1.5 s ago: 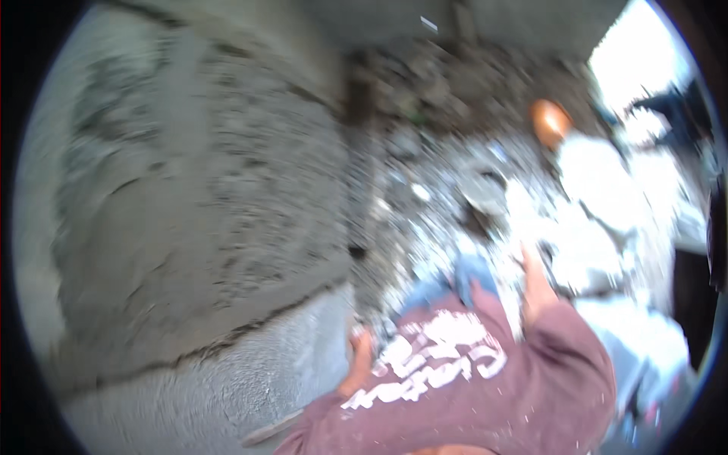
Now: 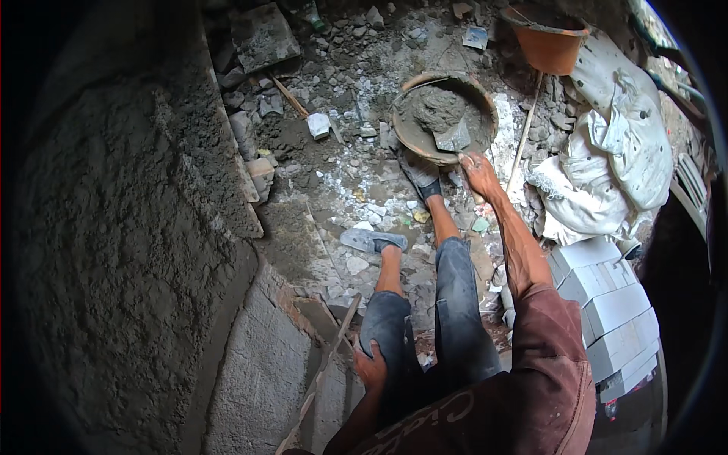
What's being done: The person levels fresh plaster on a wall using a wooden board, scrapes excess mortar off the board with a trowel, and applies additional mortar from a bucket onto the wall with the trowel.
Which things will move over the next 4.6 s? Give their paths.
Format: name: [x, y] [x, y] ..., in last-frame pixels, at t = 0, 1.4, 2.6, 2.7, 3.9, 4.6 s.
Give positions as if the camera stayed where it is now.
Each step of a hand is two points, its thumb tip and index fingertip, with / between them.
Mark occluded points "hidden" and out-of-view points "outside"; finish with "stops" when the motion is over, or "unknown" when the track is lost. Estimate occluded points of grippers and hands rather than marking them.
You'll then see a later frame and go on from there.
metal trowel with wooden handle: [455, 142] [471, 145] [470, 135] [454, 138] [163, 363] hidden
left hand: [371, 341]/[354, 340] [377, 340]/[361, 341] [368, 324]/[349, 318] [355, 325]/[337, 316] outside outside
right hand: [459, 155]/[462, 153] [482, 153]/[495, 160] [465, 175]/[466, 165] [471, 175]/[471, 168] [190, 375]/[183, 364] unknown

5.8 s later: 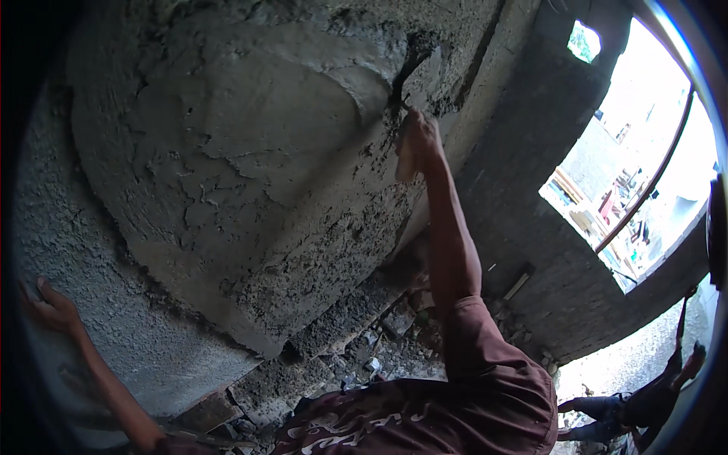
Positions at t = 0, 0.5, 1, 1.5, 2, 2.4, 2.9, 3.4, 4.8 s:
metal trowel with wooden handle: [416, 93] [385, 101] [384, 144] [334, 137] [371, 230] [313, 176] [374, 156] [303, 150] [427, 404]
right hand: [414, 108]/[405, 124] [388, 131]/[390, 142] [379, 163]/[370, 177] [351, 173]/[359, 179] [365, 237]/[362, 246] [311, 213]/[311, 218] [376, 185]/[379, 190] [310, 191]/[307, 200] [421, 412]/[420, 415]

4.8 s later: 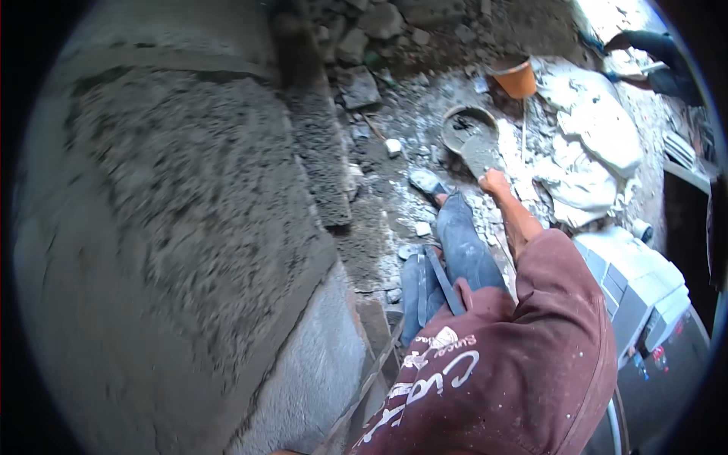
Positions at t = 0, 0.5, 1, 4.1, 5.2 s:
metal trowel with wooden handle: [481, 157] [475, 143] [473, 138] [337, 183] [463, 134]
left hand: outside [398, 324]/[402, 333] [403, 308]/[391, 316] outside [410, 319]/[397, 325]
right hand: [483, 174]/[486, 173] [477, 150]/[482, 150] [474, 146]/[476, 148] [361, 202]/[365, 193] [463, 138]/[463, 144]

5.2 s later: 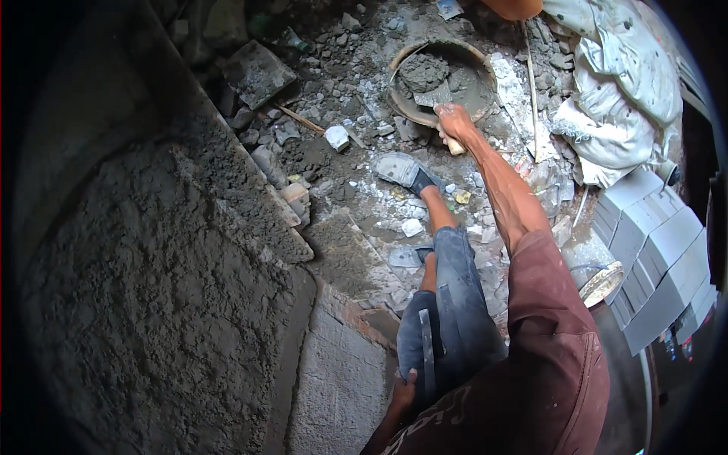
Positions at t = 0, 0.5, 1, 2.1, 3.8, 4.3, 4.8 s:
metal trowel with wooden handle: [435, 99] [461, 107] [633, 75] [57, 328] hidden hidden hidden
left hand: [411, 368]/[400, 367] [402, 362]/[385, 363] outside outside outside outside outside
right hand: [436, 106]/[437, 114] [460, 141]/[461, 142] [578, 157]/[541, 143] [71, 340]/[85, 345] unknown

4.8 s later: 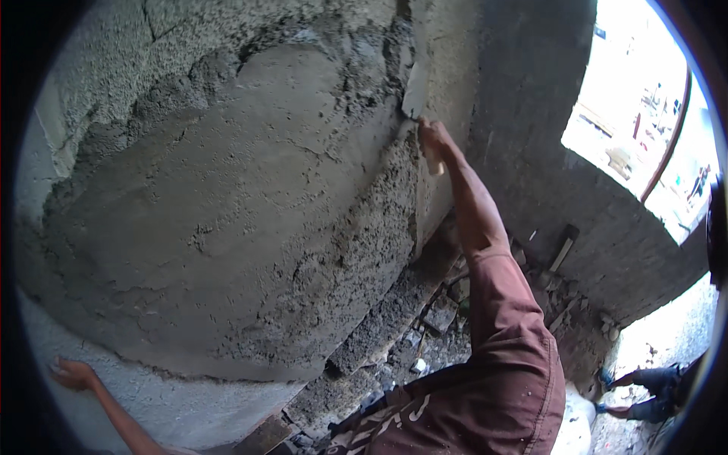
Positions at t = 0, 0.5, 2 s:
metal trowel with wooden handle: [415, 99] [460, 390] [483, 403]
right hand: [421, 114]/[421, 136] [450, 397]/[452, 400] [460, 404]/[463, 400]

